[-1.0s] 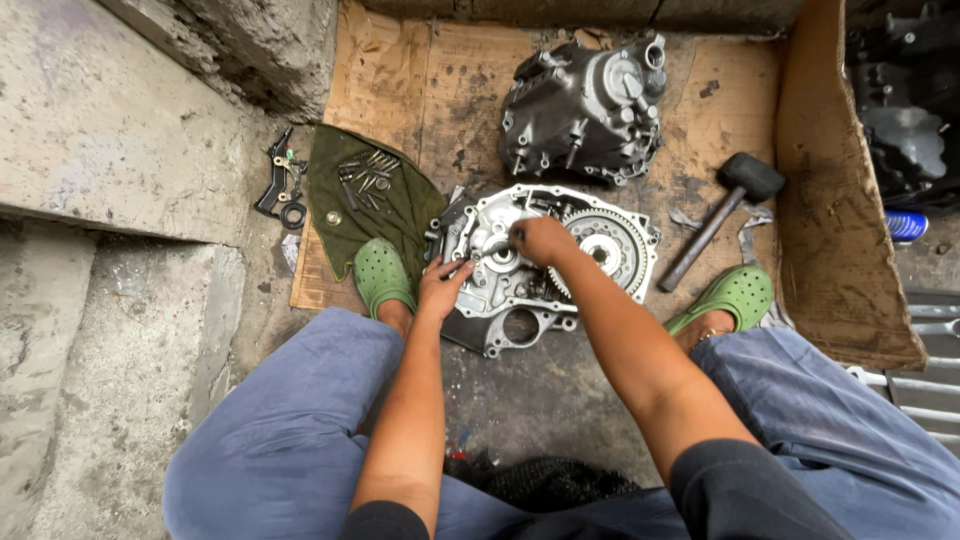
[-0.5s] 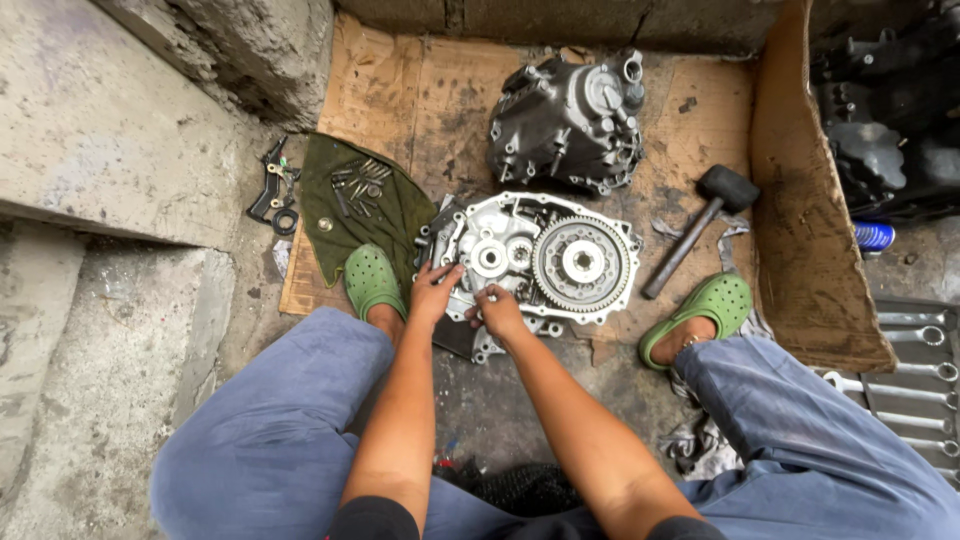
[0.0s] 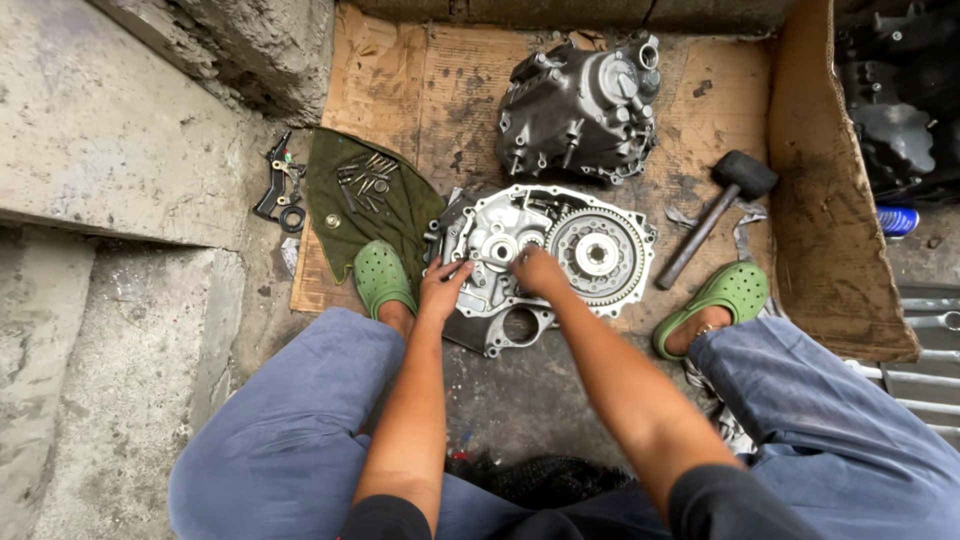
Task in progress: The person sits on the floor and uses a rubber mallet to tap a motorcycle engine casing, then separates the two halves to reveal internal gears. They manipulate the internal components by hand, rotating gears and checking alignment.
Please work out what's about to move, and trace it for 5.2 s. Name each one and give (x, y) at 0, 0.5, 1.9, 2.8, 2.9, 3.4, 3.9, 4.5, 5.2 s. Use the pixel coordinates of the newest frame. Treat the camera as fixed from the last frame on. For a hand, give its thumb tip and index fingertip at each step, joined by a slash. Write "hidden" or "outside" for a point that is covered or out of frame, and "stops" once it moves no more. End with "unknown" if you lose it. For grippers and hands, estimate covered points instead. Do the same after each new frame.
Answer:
open silver engine casing half with large gear: (538, 266) (538, 266) (551, 245) (539, 256) (541, 259) stops
left hand: (477, 258)/(464, 252) (479, 256)/(464, 250) (481, 244)/(458, 214) (464, 229)/(453, 197) (481, 223)/(473, 190) (476, 229)/(463, 197) (445, 281)/(451, 259) (464, 273)/(477, 245) (468, 274)/(474, 258)
right hand: (500, 257)/(506, 261) (493, 271)/(493, 274) (517, 252)/(519, 253) (547, 286)/(553, 277) (533, 294)/(539, 290) (548, 283)/(555, 273) (502, 297)/(509, 275) (485, 311)/(492, 296) (505, 297)/(506, 292)

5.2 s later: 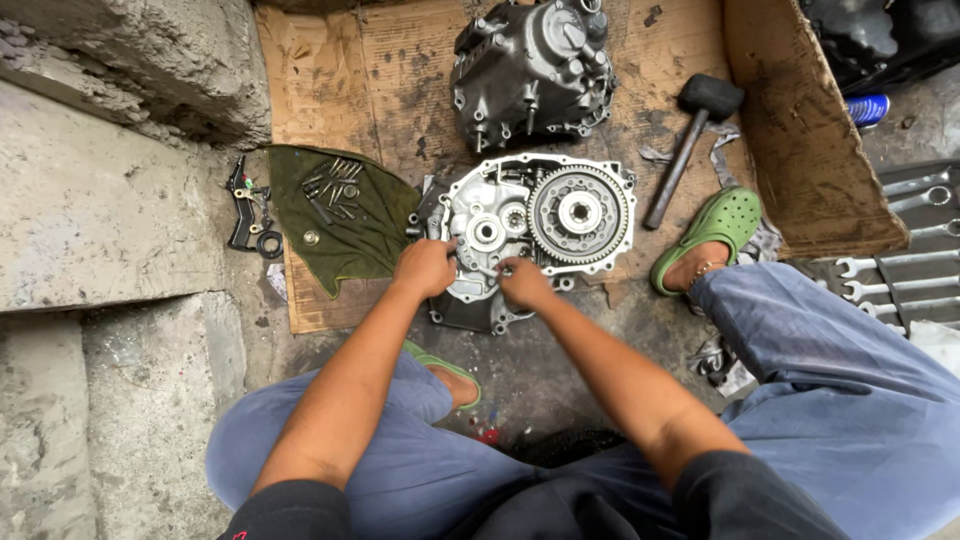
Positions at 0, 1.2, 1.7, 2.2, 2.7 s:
left hand: (452, 260)/(454, 243) (441, 277)/(453, 230) stops
right hand: (494, 274)/(494, 269) (463, 280)/(463, 283) (492, 240)/(482, 232) (471, 251)/(471, 256) (477, 252)/(488, 253)

